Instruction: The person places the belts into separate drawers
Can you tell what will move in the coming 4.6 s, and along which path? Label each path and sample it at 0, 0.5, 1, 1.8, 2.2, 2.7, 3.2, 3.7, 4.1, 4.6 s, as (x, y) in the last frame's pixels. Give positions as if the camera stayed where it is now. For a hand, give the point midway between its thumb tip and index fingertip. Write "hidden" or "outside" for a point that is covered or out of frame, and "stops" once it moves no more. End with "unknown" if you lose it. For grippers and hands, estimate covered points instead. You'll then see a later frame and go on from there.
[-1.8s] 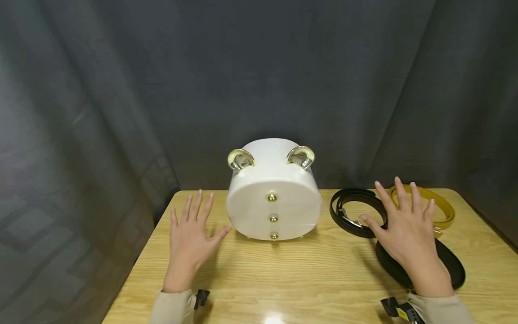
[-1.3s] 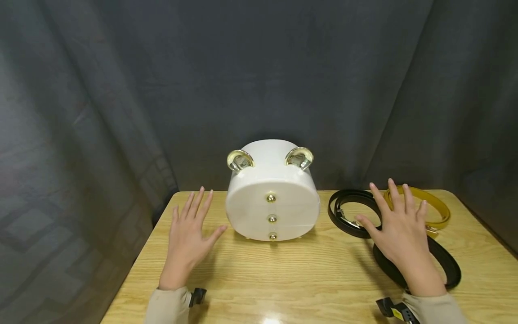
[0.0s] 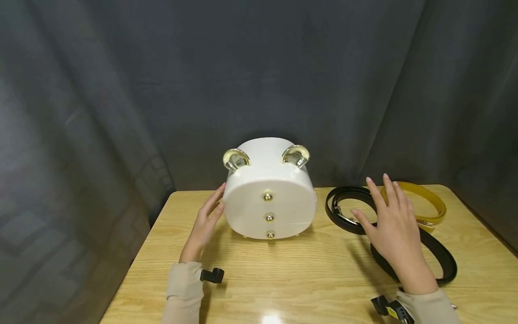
right hand: (367, 197) (364, 196) (351, 199) (332, 208) (315, 211) (298, 214) (289, 212) (284, 210) (278, 205) (272, 203)

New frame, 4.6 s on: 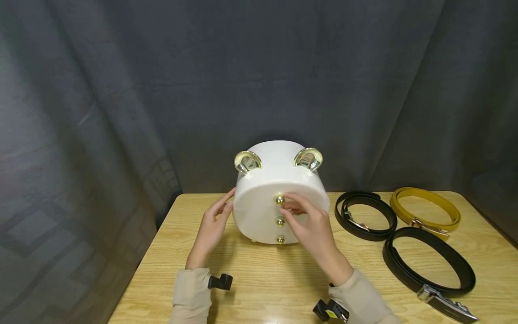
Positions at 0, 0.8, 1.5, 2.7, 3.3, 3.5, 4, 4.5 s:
right hand: (285, 206) (280, 203) (280, 203) (281, 205) (280, 209) (280, 211) (280, 214) (280, 217)

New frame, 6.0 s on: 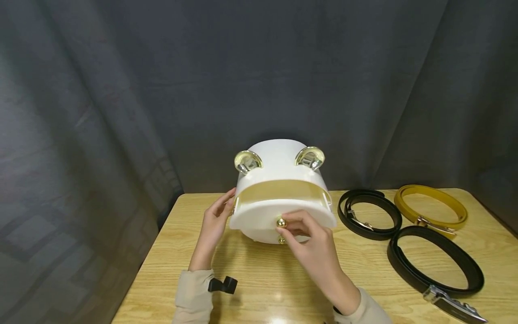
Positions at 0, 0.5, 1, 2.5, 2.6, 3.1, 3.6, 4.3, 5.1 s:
white top drawer with gold knob: (282, 208) (282, 210) (282, 212) (284, 220) (284, 220) (284, 222) (284, 224) stops
right hand: (282, 227) (282, 232) (282, 236) (284, 251) (284, 252) (284, 258) (285, 263) (286, 268) (285, 273)

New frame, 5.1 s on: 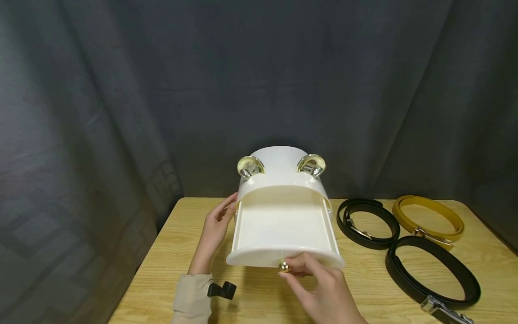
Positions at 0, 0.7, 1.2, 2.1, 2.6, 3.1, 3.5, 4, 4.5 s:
right hand: (286, 277) (288, 273) (311, 282) (348, 278) (361, 277) (377, 276) (389, 277) (400, 274) (412, 275)

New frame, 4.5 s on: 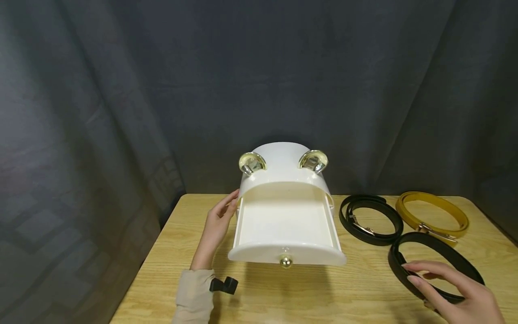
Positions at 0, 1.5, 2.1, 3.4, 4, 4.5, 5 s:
right hand: (415, 271) (446, 277) (448, 285) (440, 299) (435, 301) (439, 301) (440, 300)

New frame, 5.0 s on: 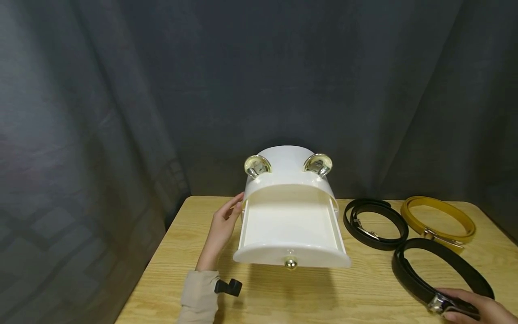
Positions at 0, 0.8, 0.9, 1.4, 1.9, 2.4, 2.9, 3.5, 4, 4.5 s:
wide black belt with silver buckle: (443, 278) (439, 274) (438, 273) (434, 269) (430, 268) (422, 264) (412, 261) (407, 260) (397, 256) (393, 248)
right hand: (446, 306) (450, 289) (450, 287) (455, 282) (455, 280) (450, 278) (443, 278) (438, 277) (433, 274) (435, 268)

